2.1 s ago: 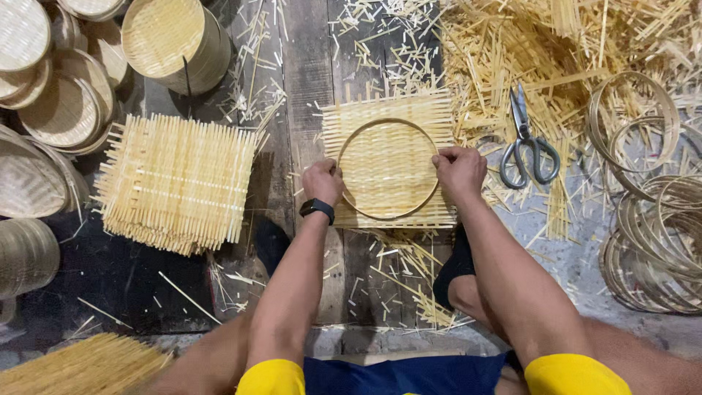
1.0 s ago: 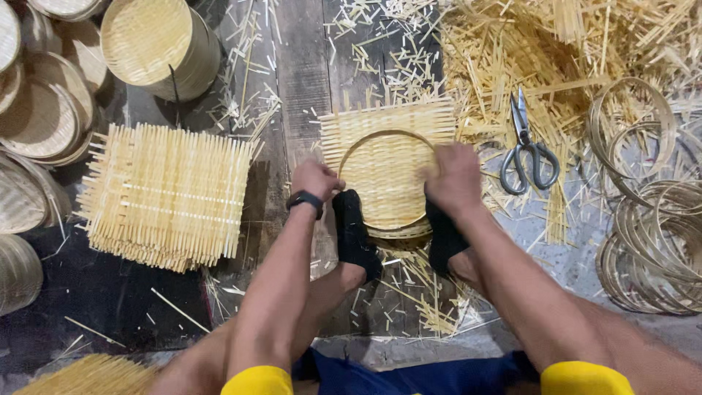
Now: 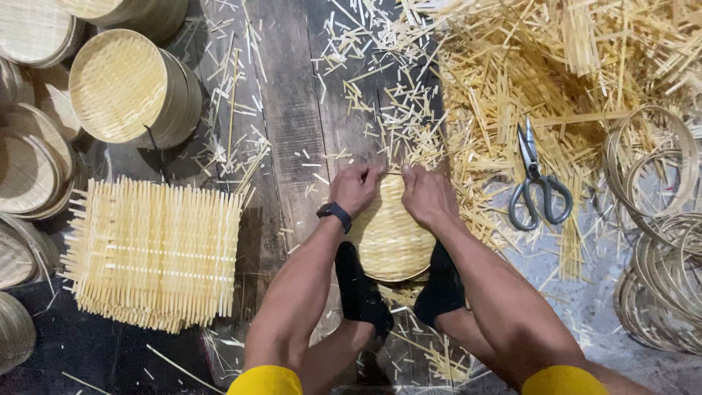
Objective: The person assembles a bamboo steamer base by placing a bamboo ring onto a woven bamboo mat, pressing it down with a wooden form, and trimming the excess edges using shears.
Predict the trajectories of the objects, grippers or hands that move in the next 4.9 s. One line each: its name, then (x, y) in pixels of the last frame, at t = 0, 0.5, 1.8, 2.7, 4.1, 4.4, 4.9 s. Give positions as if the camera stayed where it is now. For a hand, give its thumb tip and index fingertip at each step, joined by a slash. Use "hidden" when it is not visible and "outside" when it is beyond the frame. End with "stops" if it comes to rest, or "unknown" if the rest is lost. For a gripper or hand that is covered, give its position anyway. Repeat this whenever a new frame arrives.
bamboo ring: (393, 226) (396, 221) (389, 241) (409, 232) (429, 247) (424, 246) (418, 248)
woven bamboo mat: (393, 228) (395, 224) (387, 231) (406, 227) (422, 239) (418, 240) (414, 242)
round wooden form with handle: hidden hidden (382, 233) (409, 225) (426, 236) (425, 241) (421, 244)
metal shears: (534, 178) (534, 178) (538, 182) (482, 224) (488, 207) (481, 209) (487, 212)
left hand: (382, 165)/(374, 171) (364, 157)/(358, 151) (365, 266)/(355, 248) (441, 231)/(393, 202) (449, 248)/(406, 206) (441, 260)/(411, 205) (423, 272)/(430, 214)
right hand: (406, 166)/(415, 187) (378, 165)/(389, 156) (525, 226)/(554, 209) (486, 241)/(507, 223) (490, 221)/(511, 210) (491, 223)/(506, 211) (490, 222)/(505, 212)

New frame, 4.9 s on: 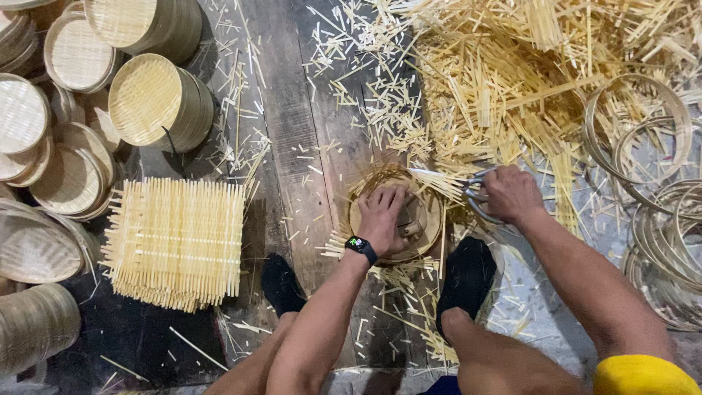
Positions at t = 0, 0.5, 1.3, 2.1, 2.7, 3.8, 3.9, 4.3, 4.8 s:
round wooden form with handle: (404, 218) (390, 213) (394, 209) (398, 213) (396, 216) (396, 224) (396, 224) (396, 224) (391, 218)
metal shears: (465, 184) (444, 182) (455, 181) (456, 180) (455, 190) (494, 188) stops
left hand: (403, 243)/(405, 186) (418, 210)/(367, 188) (416, 231)/(398, 187) (420, 234)/(421, 221) (419, 248)/(407, 236) (409, 180)/(401, 175) (408, 179)/(400, 173) (354, 207)/(351, 208) (358, 242)/(355, 238)
right hand: (470, 195)/(487, 185) (481, 194)/(480, 175) (461, 198)/(482, 180) (469, 191)/(487, 174) (470, 194)/(484, 188) (434, 211)/(441, 217) (434, 210)/(441, 216) (439, 231)/(444, 235) (436, 243)/(435, 243)

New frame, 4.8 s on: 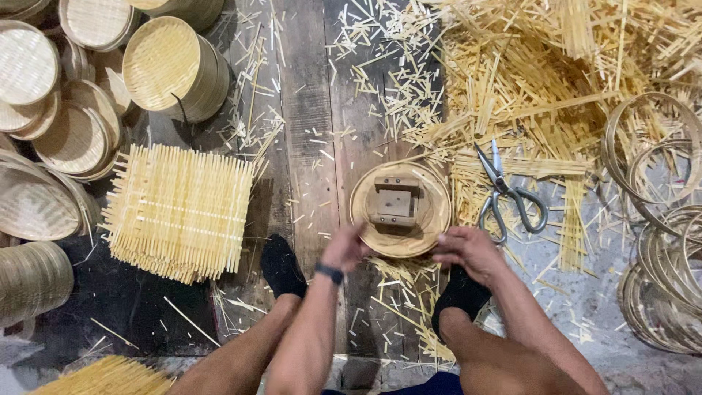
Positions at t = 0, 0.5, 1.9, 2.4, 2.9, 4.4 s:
bamboo ring: (400, 210) (390, 209) outside stops
woven bamboo mat: (400, 210) (389, 209) outside stops
round wooden form with handle: (398, 206) (390, 206) (402, 217) (375, 203) (372, 207) hidden
woven bamboo mat: (181, 210) (181, 210) (181, 210) (180, 210) (299, 162) (384, 182)
left hand: (363, 228)/(358, 225) (367, 233)/(368, 237) (377, 197)/(381, 200) (247, 218)/(211, 200) (325, 229)/(329, 221) (331, 198)/(300, 186)
right hand: (442, 234)/(440, 235) (422, 237)/(442, 221) (437, 220)/(429, 199) (431, 221)/(428, 216) (452, 195)/(433, 200) (650, 217)/(653, 209)

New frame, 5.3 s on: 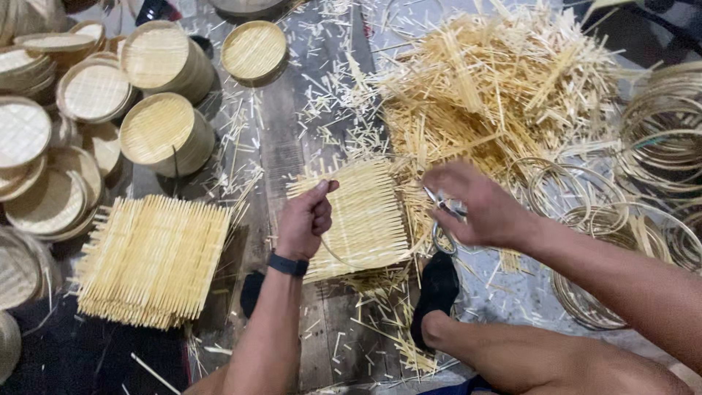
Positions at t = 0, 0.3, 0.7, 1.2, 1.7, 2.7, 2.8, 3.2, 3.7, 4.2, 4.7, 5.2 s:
bamboo ring: (375, 225) (386, 250) (381, 273) (351, 234) (339, 222) (348, 220) (346, 220) (350, 223) (346, 220) (353, 217) (354, 221) (352, 224)
left hand: (322, 182)/(337, 184) (311, 205)/(340, 214) (318, 194)/(329, 231) (293, 194)/(301, 204) (279, 194)/(288, 200) (308, 229)/(304, 228) (309, 228)/(305, 227) (310, 228)/(306, 227) (319, 213)/(310, 207) (340, 183)/(342, 182) (339, 179)/(339, 183) (341, 181)/(337, 192)
right hand: (426, 214)/(414, 185) (362, 193)/(366, 189) (331, 221)/(341, 213) (385, 177)/(391, 201) (383, 196)/(381, 198) (382, 206)/(386, 199) (383, 205)/(386, 199) (385, 207)/(390, 201) (357, 233)/(362, 205) (336, 260)/(332, 225) (352, 180)/(360, 194) (361, 180)/(368, 203)

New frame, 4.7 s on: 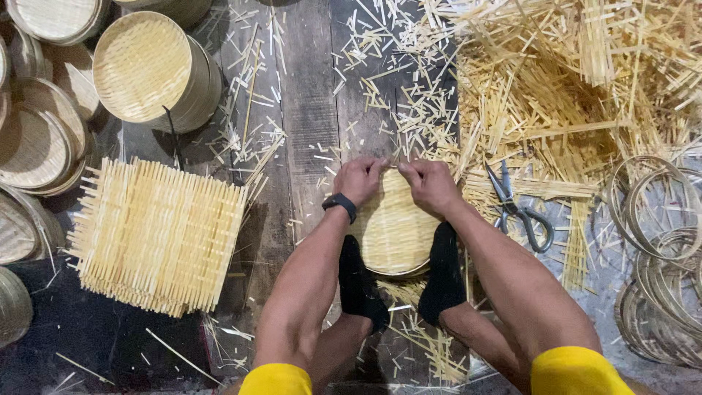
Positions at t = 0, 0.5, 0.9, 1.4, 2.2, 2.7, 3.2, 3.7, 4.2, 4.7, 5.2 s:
round wooden form with handle: hidden hidden hidden hidden (418, 223) (402, 223) (408, 221) (408, 219) (426, 222) (422, 227) (427, 233)
metal shears: (510, 207) (510, 207) (510, 207) (510, 207) (528, 220) (523, 221) (595, 236) (578, 127) (519, 230) (485, 216) (488, 208)
woven bamboo mat: (395, 223) (389, 221) (387, 224) (385, 223) (405, 214) (389, 216) (398, 216) (397, 217) (411, 219) (410, 223) (412, 229)
bamboo ring: (395, 222) (390, 220) (389, 223) (387, 225) (419, 228) (402, 225) (408, 220) (408, 220) (426, 221) (422, 228) (427, 234)
left hand: (381, 160)/(379, 163) (382, 161)/(374, 173) (354, 160)/(344, 153) (337, 196)/(338, 203) (386, 266)/(399, 248) (429, 232)/(378, 208) (431, 231)/(376, 204) (430, 229)/(373, 205) (444, 239)/(402, 194) (438, 242)/(403, 196) (436, 256)/(419, 198)
right hand: (400, 168)/(408, 187) (410, 166)/(414, 193) (378, 163)/(378, 170) (339, 186)/(363, 195) (530, 248)/(550, 233) (523, 251)/(528, 244) (571, 246)/(575, 248) (571, 134)/(585, 143) (506, 242)/(520, 243) (492, 230)/(506, 222) (482, 224)/(508, 211)

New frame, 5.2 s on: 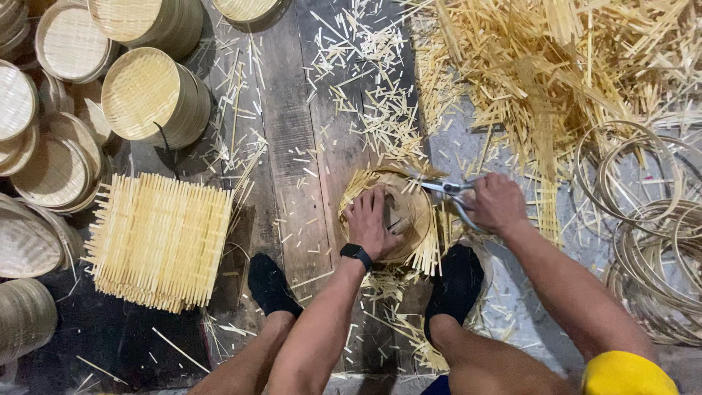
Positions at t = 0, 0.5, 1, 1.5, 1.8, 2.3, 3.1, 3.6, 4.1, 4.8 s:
metal shears: (452, 190) (435, 189) (436, 187) (444, 187) (444, 191) (433, 192) (440, 195) (427, 190) stops
left hand: (401, 238)/(380, 183) (408, 230)/(370, 185) (397, 246)/(391, 188) (402, 235)/(381, 188) (409, 225)/(389, 202) (407, 241)/(402, 212) (407, 230)/(372, 191) (393, 246)/(394, 195) (381, 250)/(401, 206) (369, 250)/(401, 213)
right hand: (449, 206)/(479, 192) (455, 202)/(475, 189) (461, 192)/(473, 186) (458, 197)/(475, 192) (446, 207)/(472, 186) (447, 205)/(468, 196) (458, 200)/(469, 195) (454, 184)/(463, 174) (460, 194)/(465, 188) (456, 205)/(470, 177)

